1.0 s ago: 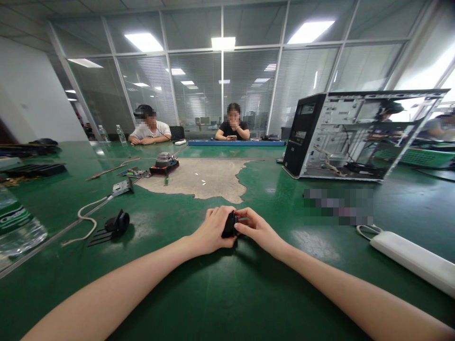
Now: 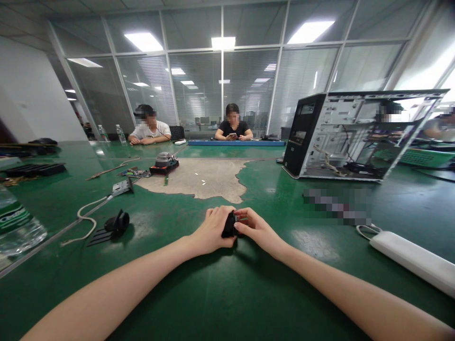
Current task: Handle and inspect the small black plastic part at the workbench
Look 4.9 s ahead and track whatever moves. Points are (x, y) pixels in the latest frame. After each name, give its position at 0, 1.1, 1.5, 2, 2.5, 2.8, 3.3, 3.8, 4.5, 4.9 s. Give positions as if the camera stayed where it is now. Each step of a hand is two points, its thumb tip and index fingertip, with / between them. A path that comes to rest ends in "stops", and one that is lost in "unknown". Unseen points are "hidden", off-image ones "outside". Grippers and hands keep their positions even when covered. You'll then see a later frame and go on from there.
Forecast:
left hand: (233, 237)/(237, 215) (233, 238)/(238, 215) (233, 237)/(237, 214) (233, 237)/(237, 214) (233, 238)/(237, 215) (233, 237)/(237, 215) (232, 237)/(237, 216) (228, 242)/(233, 218) (225, 244)/(231, 219) (225, 244)/(231, 219)
right hand: (236, 224)/(236, 216) (236, 225)/(236, 217) (236, 224)/(238, 219) (236, 225)/(238, 219) (235, 229)/(238, 220) (236, 224)/(236, 216) (236, 225)/(238, 219) (232, 236)/(233, 222) (230, 238)/(230, 223) (230, 232)/(231, 223)

